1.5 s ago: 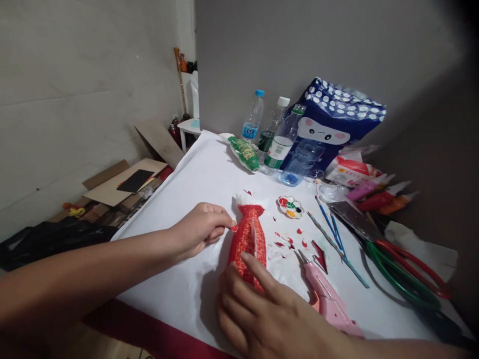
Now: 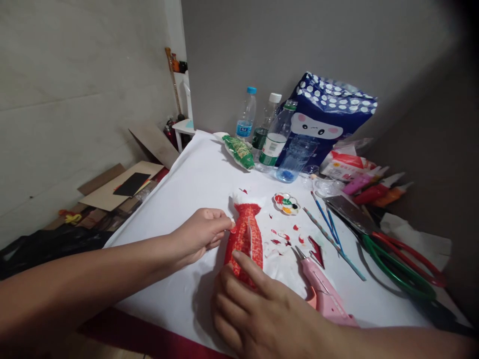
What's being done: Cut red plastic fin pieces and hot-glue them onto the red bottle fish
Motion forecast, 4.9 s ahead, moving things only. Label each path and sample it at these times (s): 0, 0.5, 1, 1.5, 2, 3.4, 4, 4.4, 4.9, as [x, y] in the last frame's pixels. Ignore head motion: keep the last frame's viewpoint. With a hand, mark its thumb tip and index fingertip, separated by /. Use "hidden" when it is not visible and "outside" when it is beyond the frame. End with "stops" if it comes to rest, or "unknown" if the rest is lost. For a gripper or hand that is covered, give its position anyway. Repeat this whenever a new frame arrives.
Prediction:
left hand: [234, 225]/[223, 227] [236, 225]/[226, 230] [241, 224]/[226, 237] stops
right hand: [219, 324]/[216, 309] [220, 328]/[219, 313] [223, 329]/[219, 315] [223, 330]/[218, 315] [223, 328]/[216, 312] [224, 328]/[220, 316] [225, 329]/[219, 316] stops

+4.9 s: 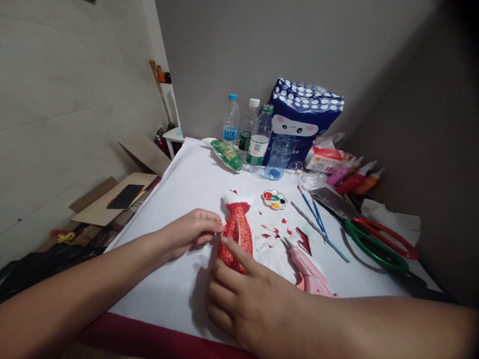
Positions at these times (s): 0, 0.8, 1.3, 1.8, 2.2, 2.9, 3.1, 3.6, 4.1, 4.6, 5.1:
red bottle fish: [237, 246] [237, 246] [238, 245] [238, 247] [237, 260] stops
left hand: [226, 229]/[215, 236] [230, 229]/[214, 234] [227, 229]/[216, 235] [226, 233]/[217, 237] [219, 236]/[217, 238] [218, 229]/[218, 229] [218, 230]/[220, 228] [218, 232]/[219, 228] [221, 227]/[223, 225] [230, 223]/[222, 229] [232, 227]/[222, 231]
right hand: [219, 316]/[215, 307] [217, 313]/[213, 305] [218, 312]/[212, 303] [224, 313]/[211, 299] [251, 319]/[221, 305] [275, 216]/[267, 216] [260, 218]/[248, 216] [231, 216]/[222, 220] stops

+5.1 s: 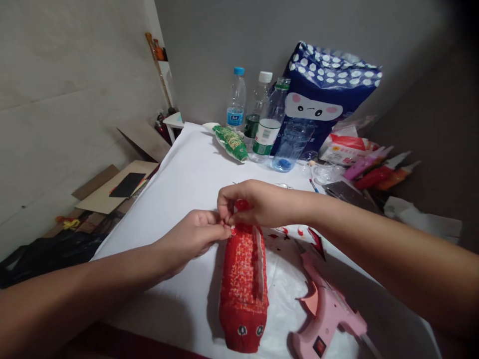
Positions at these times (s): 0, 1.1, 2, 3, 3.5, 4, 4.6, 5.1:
pink hot glue gun: [329, 304] [325, 289] [403, 332] [296, 223] [292, 222] [290, 220] stops
right hand: [235, 219]/[227, 223] outside/[299, 344] outside/[375, 332] [294, 245]/[300, 256] [287, 245]/[286, 247] [288, 245]/[290, 250] [283, 238]/[291, 247] [283, 237]/[287, 245]

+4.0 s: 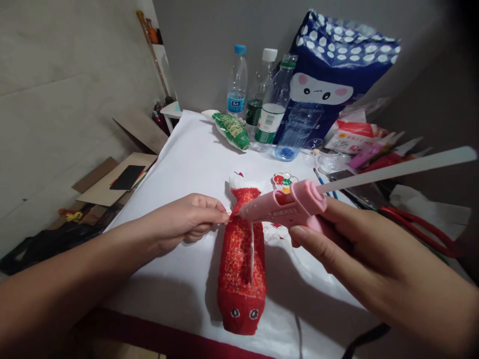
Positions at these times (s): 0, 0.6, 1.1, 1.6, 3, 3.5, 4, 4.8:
pink hot glue gun: [293, 207] [290, 206] [291, 205] hidden [360, 221] [362, 291] [335, 286] [355, 284]

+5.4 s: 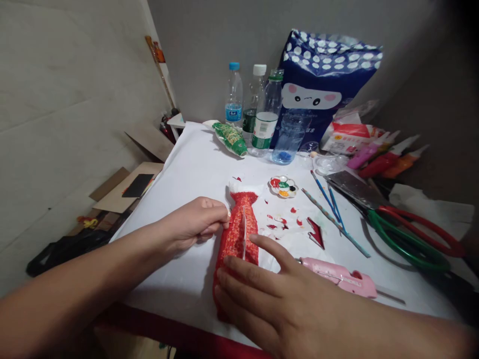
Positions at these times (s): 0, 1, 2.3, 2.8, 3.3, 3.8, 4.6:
left hand: [229, 220]/[217, 222] [232, 218]/[219, 226] [235, 216]/[221, 226] [235, 217]/[221, 226] [236, 214]/[224, 229] [230, 223]/[218, 232] [219, 226]/[218, 228]
right hand: [243, 324]/[218, 300] [242, 324]/[217, 299] [240, 328]/[220, 300] [243, 319]/[224, 300] [240, 316]/[229, 303] [246, 320]/[220, 302] [325, 226]/[308, 224]

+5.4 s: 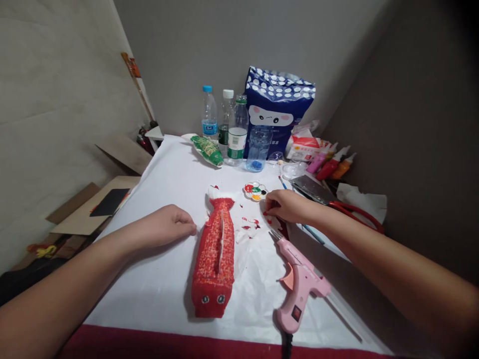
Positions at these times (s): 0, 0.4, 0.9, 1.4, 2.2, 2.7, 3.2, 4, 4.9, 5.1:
small red plastic fin piece: hidden hidden hidden hidden hidden [268, 223] [267, 221] [251, 257] [256, 274] [243, 256]
left hand: [199, 230]/[191, 241] [195, 228]/[190, 237] [196, 222]/[188, 231] [194, 219]/[187, 228] [195, 218]/[189, 226] [196, 218]/[188, 225] [196, 216]/[187, 225] [228, 252]/[238, 238] [255, 280]/[242, 301] [241, 263]/[226, 280]
right hand: [269, 213]/[269, 214] [271, 214]/[268, 216] [270, 217]/[267, 219] [270, 210]/[277, 202] [283, 201]/[286, 201] [277, 209]/[275, 210] [264, 215]/[266, 214] [261, 255]/[286, 247] [342, 311]/[351, 351] [335, 326]/[339, 350]

